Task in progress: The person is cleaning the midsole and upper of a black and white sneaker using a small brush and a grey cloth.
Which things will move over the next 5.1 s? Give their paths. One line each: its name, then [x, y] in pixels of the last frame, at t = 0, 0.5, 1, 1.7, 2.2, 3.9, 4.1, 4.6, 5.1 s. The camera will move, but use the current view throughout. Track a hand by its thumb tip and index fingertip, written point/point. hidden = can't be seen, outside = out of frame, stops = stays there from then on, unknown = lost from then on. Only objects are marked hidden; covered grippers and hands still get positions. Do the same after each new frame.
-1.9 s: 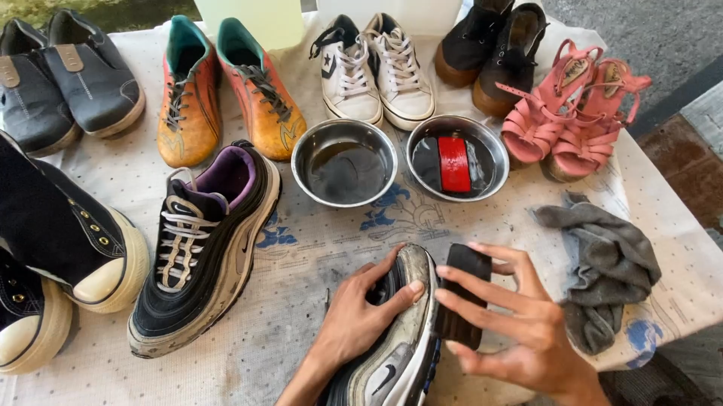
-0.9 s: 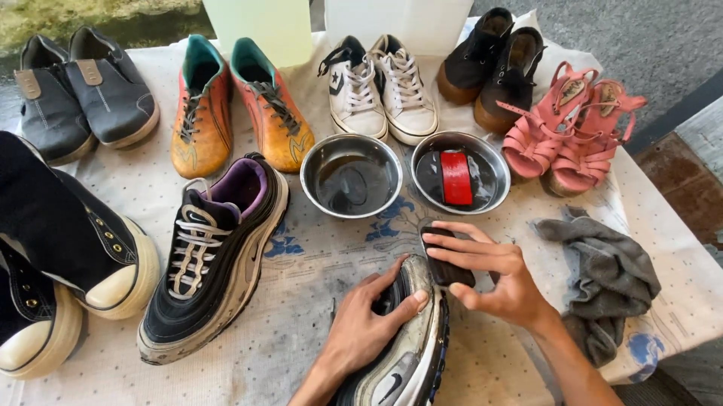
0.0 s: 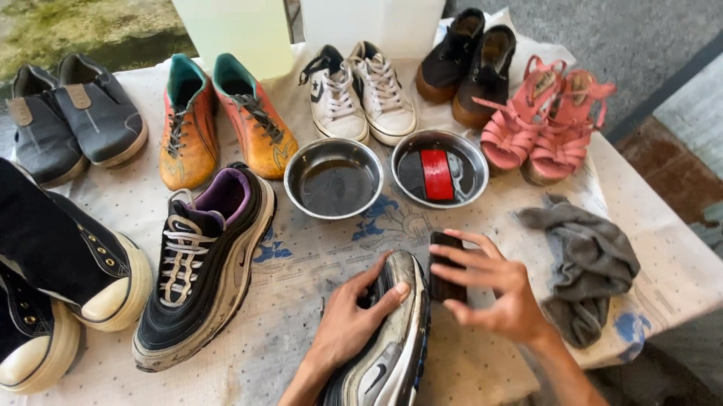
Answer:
black and white Nike sneaker: [384, 338] [374, 340] [371, 340] [373, 326] [376, 334] [375, 362] [375, 365] [379, 355] [378, 349]
black scrub brush: [447, 268] [497, 256] [506, 288] stops
grey cloth: [585, 265] [585, 265] [585, 265] [595, 255] [457, 299] outside [504, 377] [453, 352] [468, 329]
left hand: [404, 284]/[390, 247] [392, 275]/[378, 241] [386, 269]/[369, 237] [380, 257]/[360, 229] [383, 271]/[373, 222] [387, 273]/[373, 233] stops
right hand: [444, 303]/[435, 269] [526, 258]/[500, 235] [549, 309]/[555, 283] [631, 226]/[628, 204] [401, 217]/[430, 249] outside [504, 371]/[505, 347] [405, 308]/[399, 280] [433, 290]/[416, 276]

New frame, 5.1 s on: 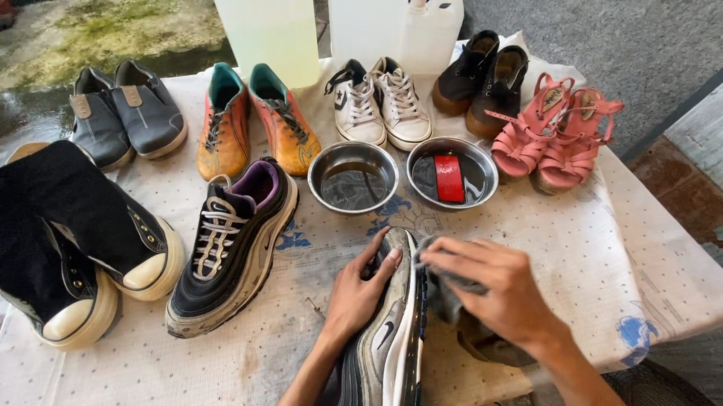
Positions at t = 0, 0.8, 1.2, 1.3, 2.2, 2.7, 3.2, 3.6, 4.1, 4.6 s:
black and white Nike sneaker: [385, 327] [388, 329] [390, 329] [391, 332] [392, 337] [389, 328] [390, 316] [386, 316] [389, 336] [382, 363]
grey cloth: [469, 310] [447, 310] [430, 291] [433, 305] [448, 323] [441, 295] [458, 310] [457, 314] [416, 274] [410, 299]
left hand: [397, 250]/[388, 224] [399, 253]/[389, 226] [393, 250]/[382, 225] [392, 251]/[381, 225] [390, 253]/[381, 226] [405, 267]/[388, 227] [401, 264]/[386, 227] [402, 264]/[386, 222] [400, 267]/[389, 225] [396, 270]/[389, 230]
right hand: [438, 274]/[423, 259] [424, 297]/[413, 270] [408, 296]/[412, 268] [412, 305]/[413, 275] [419, 300]/[407, 273] [423, 295]/[416, 262] [414, 239]/[402, 225] [396, 245]/[395, 234] [412, 293]/[411, 254] [407, 331]/[405, 284]

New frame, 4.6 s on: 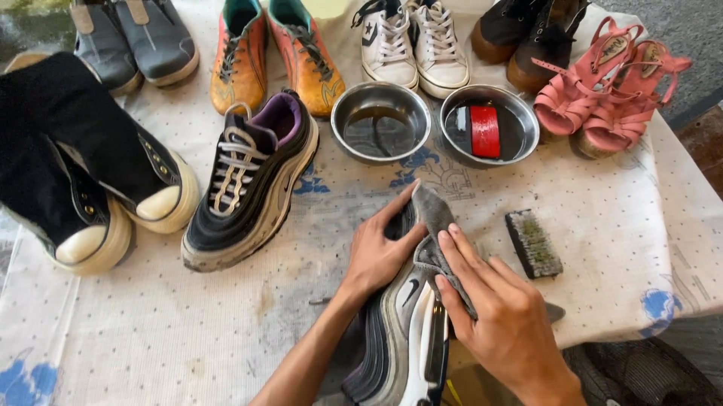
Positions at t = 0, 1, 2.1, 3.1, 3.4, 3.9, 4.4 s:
black and white Nike sneaker: [402, 310] [403, 314] [405, 312] [405, 309] [403, 309] [405, 311] [399, 295]
grey cloth: [441, 248] outside hidden [502, 399] [453, 393] [627, 374] [629, 233]
left hand: [426, 218]/[418, 178] [431, 226]/[419, 182] [431, 223]/[421, 181] [431, 227]/[422, 184] [430, 225]/[420, 183] [439, 222]/[422, 181] [417, 211]/[400, 167]
right hand: [434, 281]/[437, 232] outside/[426, 369] unknown

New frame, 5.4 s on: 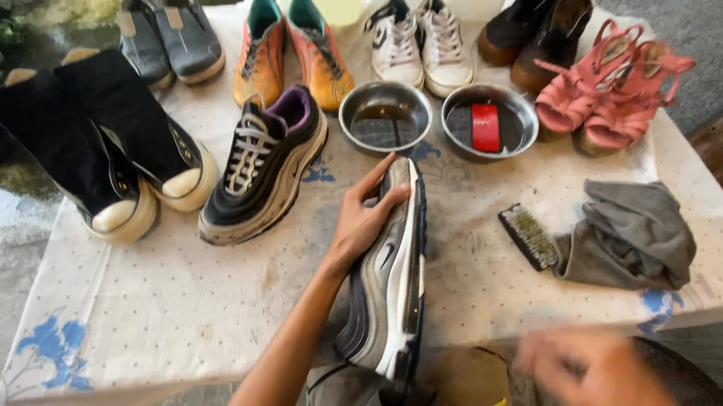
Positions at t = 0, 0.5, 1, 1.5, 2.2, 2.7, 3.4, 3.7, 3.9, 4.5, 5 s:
black and white Nike sneaker: [386, 274] [419, 217] [417, 149] [426, 168] [416, 194] [415, 192] [417, 197] [416, 196] [415, 198] [422, 199] [426, 204]
black scrub brush: [529, 237] [545, 234] [570, 208] [570, 129] [504, 104] [504, 96] [497, 103] [500, 101] [509, 84] [513, 73] [546, 7]
left hand: [406, 188]/[395, 151] [448, 173]/[430, 101] [433, 125]/[419, 52] [438, 131]/[426, 71] [440, 143]/[438, 98] [437, 142]/[436, 96] [439, 145]/[433, 105] [437, 145]/[432, 106] [436, 146]/[430, 106] [440, 151]/[436, 118] [444, 161]/[440, 136]
right hand: [523, 386]/[525, 363] [538, 253]/[558, 233] [567, 233]/[580, 194] [578, 114]/[556, 105] [504, 116]/[512, 115] [499, 112]/[514, 85] [482, 126]/[501, 93] [485, 123]/[501, 93] [496, 102]/[510, 72] [502, 98]/[510, 52] [527, 50]/outside

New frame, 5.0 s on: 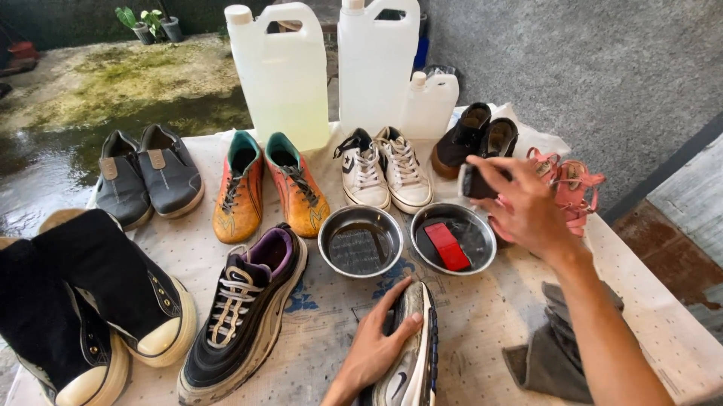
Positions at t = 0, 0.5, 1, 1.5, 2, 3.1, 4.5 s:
black and white Nike sneaker: [407, 354] [406, 353] [406, 358] [406, 359] [406, 360] [405, 373] [403, 368]
black scrub brush: [481, 183] [465, 204] [477, 187] [455, 223] [456, 224] [469, 221] [462, 234]
right hand: [472, 204]/[472, 163] [461, 226]/[454, 186] [473, 206]/[462, 178] [462, 237]/[446, 214] [465, 231]/[452, 211] [472, 241]/[456, 216] [475, 246]/[453, 224]

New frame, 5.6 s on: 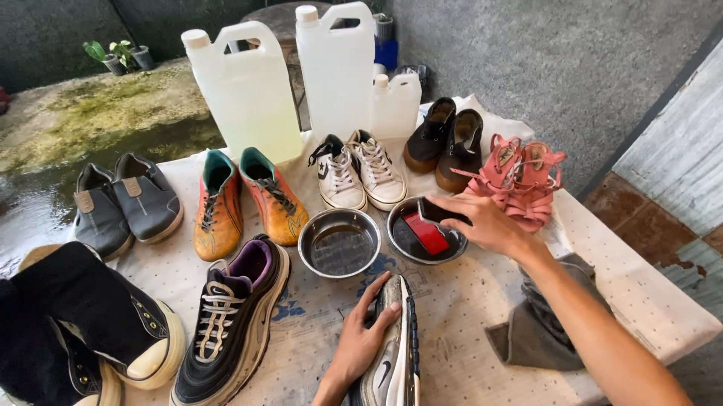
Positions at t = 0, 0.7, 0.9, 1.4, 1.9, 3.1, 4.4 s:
black scrub brush: [442, 211] [437, 212] [440, 203] [424, 214] [439, 201] [434, 213] [428, 306]
right hand: [441, 228]/[426, 199] [431, 216]/[437, 180] [433, 213]/[436, 176] [421, 226]/[414, 195] [433, 209]/[431, 179] [438, 220]/[424, 192] [427, 322]/[406, 302]

